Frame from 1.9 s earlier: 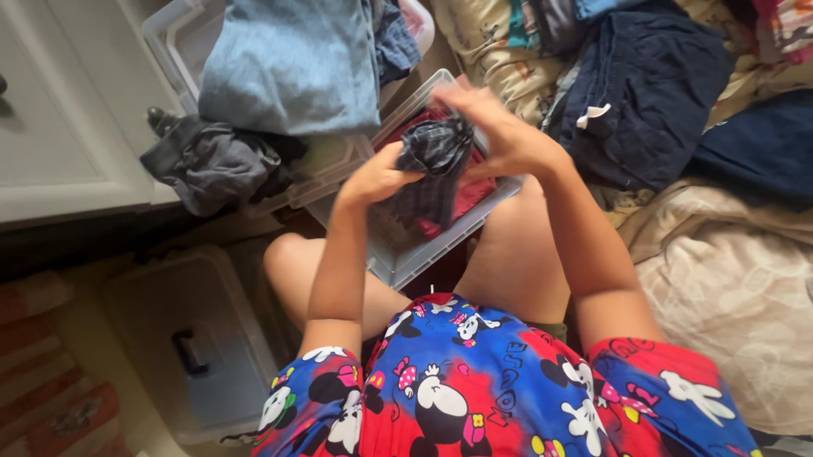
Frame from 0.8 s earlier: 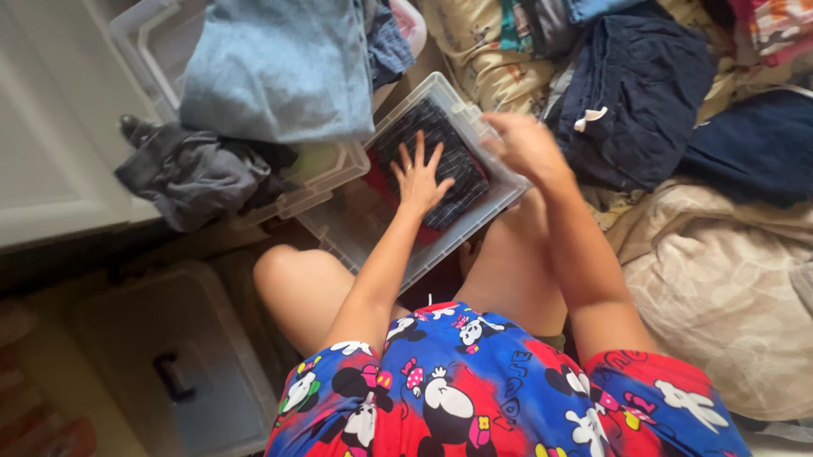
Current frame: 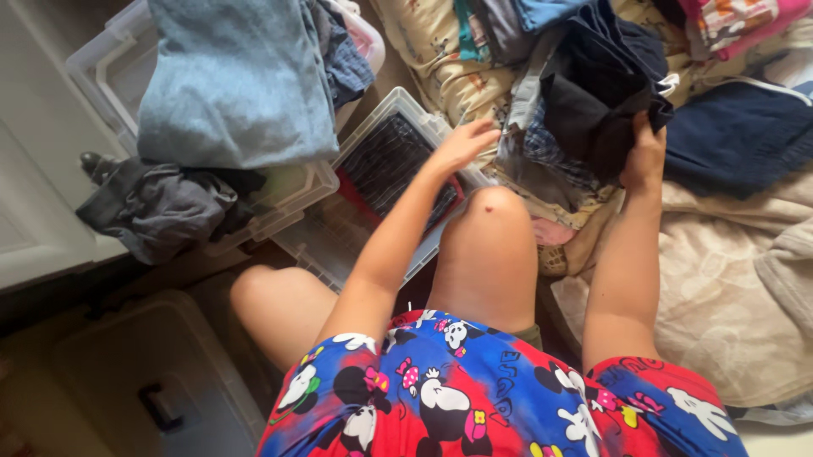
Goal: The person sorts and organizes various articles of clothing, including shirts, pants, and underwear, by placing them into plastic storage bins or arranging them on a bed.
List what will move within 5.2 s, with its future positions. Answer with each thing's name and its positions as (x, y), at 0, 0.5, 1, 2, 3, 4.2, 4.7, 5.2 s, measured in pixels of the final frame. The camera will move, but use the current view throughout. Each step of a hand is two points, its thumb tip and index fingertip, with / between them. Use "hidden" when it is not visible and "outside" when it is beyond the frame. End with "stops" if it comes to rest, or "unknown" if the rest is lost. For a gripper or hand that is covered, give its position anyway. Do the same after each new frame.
stack of folded shorts with navy drawstring pair on top: (597, 99) (608, 94) (600, 104) (619, 90) (612, 83) (443, 147) (384, 230) (402, 230)
left hand: (496, 134)/(492, 125) (555, 84)/(569, 92) (504, 137)/(499, 138) (599, 160)/(585, 140) (591, 130)/(578, 121) (347, 115)/(365, 109) (362, 130)/(362, 130) (383, 134)/(375, 123)
right hand: (641, 110)/(636, 99) (540, 152)/(621, 86) (624, 122)/(649, 90) (651, 121)/(659, 106) (640, 143)/(602, 111) (571, 90)/(571, 87) (446, 208)/(437, 201) (425, 238)/(435, 222)

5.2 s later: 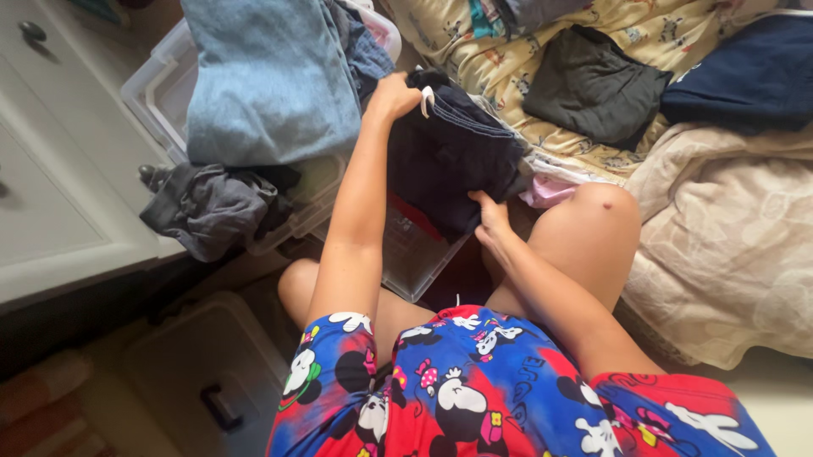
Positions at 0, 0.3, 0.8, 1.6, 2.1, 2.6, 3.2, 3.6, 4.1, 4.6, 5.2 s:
stack of folded shorts with navy drawstring pair on top: (453, 155) (438, 177) (436, 146) (420, 104) (437, 116) stops
folded dark olive garment: (594, 89) (594, 89) (594, 89) (594, 89) (594, 89) (600, 4) outside (433, 50) (431, 35) (439, 38) (432, 24)
stack of folded shirts with gray one on top: (523, 15) (523, 15) (523, 15) (523, 15) (523, 15) (523, 15) (523, 15) (523, 15) (523, 15) outside outside
left hand: (421, 90)/(411, 82) (407, 127)/(400, 125) (410, 150)/(407, 132) (459, 178)/(422, 117) (469, 171)/(443, 118) (499, 129)/(492, 113) (449, 88)/(462, 81) (421, 96)/(444, 91) (413, 92)/(436, 84) (422, 93)/(445, 88) (420, 91)/(444, 88)
right hand: (471, 193)/(479, 177) (453, 205)/(453, 199) (479, 187)/(509, 147) (418, 140)/(407, 102) (615, 46)/outside (610, 75)/(610, 60) (502, 31)/(498, 10) outside (677, 37)/(662, 22) outside outside

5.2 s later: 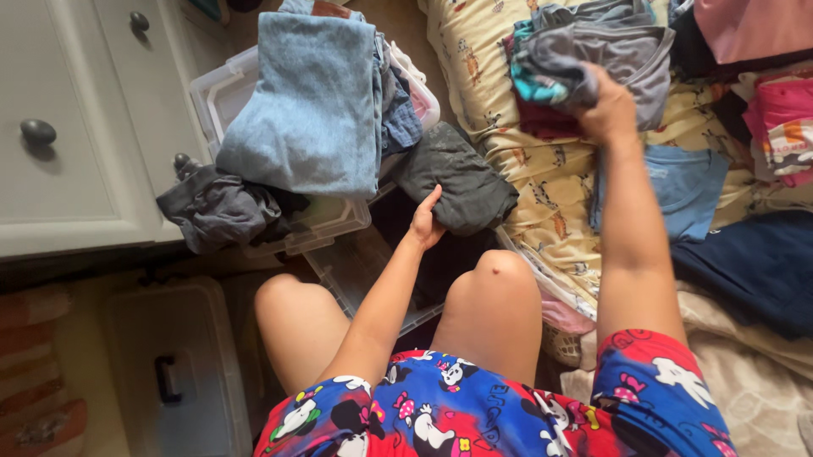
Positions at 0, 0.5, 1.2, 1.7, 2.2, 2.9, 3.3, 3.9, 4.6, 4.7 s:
folded dark olive garment: (457, 180) (456, 180) (457, 178) (458, 179) (459, 175) (423, 121) (563, 141) (552, 167) (541, 169) (539, 176)
stack of folded shirts with gray one on top: (592, 74) (593, 75) (593, 75) (593, 56) (593, 71) (544, 182) (542, 224) (549, 215) (543, 221) (535, 227)
left hand: (437, 186)/(459, 188) (437, 185)/(460, 187) (439, 184)/(462, 187) (440, 184)/(463, 188) (437, 181)/(463, 184) (397, 149)/(436, 125) (546, 177)/(571, 171) (502, 180)/(478, 181) (508, 186)/(472, 189) (500, 192)/(470, 191)
right hand: (570, 104)/(583, 65) (556, 148)/(551, 86) (528, 146)/(559, 73) (571, 101)/(606, 39) (554, 121)/(590, 81) (514, 234)/(512, 184) (655, 176)/(614, 156) (615, 132)/(618, 127) (588, 145)/(585, 149) (583, 170)/(576, 157)

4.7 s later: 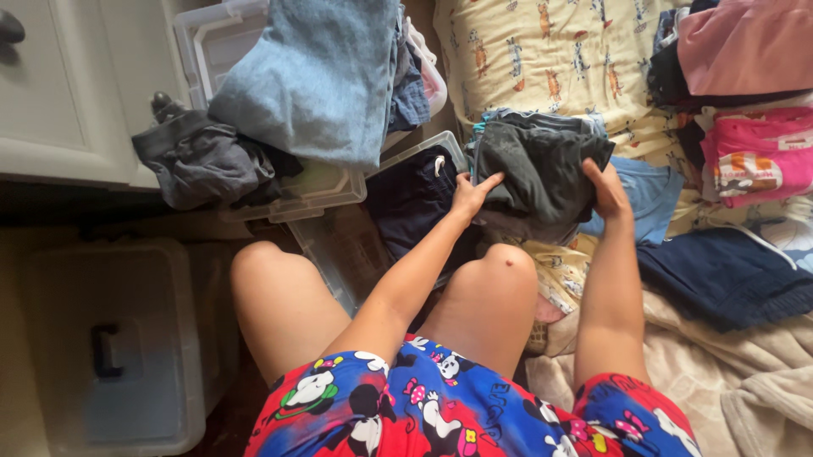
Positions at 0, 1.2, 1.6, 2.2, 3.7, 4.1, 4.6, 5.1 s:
folded dark olive garment: (539, 165) (352, 289) (363, 274) (351, 287) hidden hidden hidden hidden
stack of folded shirts with gray one on top: (531, 213) (339, 337) (341, 322) (338, 332) (339, 290) (327, 270) (335, 273) (339, 274)
left hand: (500, 176)/(467, 174) (323, 295)/(302, 268) (336, 267)/(330, 241) (321, 285)/(310, 252) (309, 291)/(307, 260) (330, 279)/(337, 246) (365, 279)/(366, 255) (384, 281)/(377, 266)
right hand: (583, 163)/(576, 151) (377, 292)/(363, 295) (384, 290)/(376, 289) (373, 288)/(357, 291) (339, 236)/(331, 238) (343, 241)/(350, 232) (370, 259)/(375, 244) (650, 242)/(675, 219)

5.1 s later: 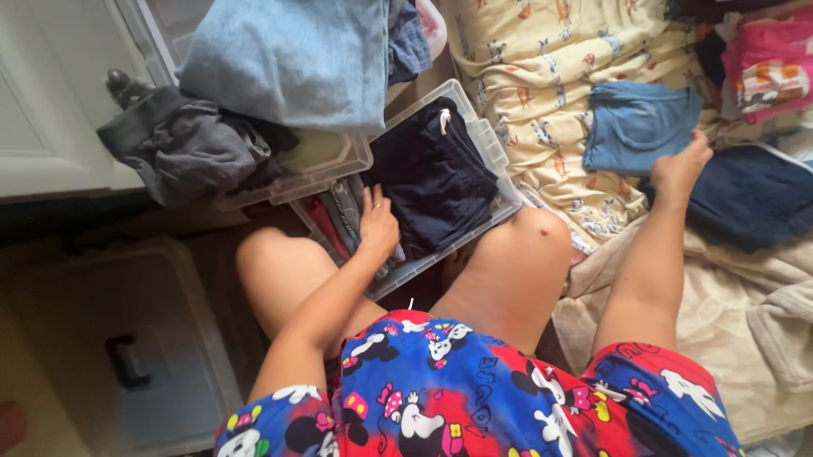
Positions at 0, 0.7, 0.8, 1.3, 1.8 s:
folded blue T-shirt: (642, 127) (633, 126) (638, 119) (488, 145) (585, 47)
left hand: (395, 226)/(386, 212) (391, 222)/(384, 221) (386, 226)/(382, 218) (394, 236)/(389, 227) (248, 124)/(253, 113)
right hand: (671, 151)/(697, 122) (644, 132)/(642, 120) (645, 121)/(639, 111) (509, 141)/(495, 130) (573, 92)/(598, 50)

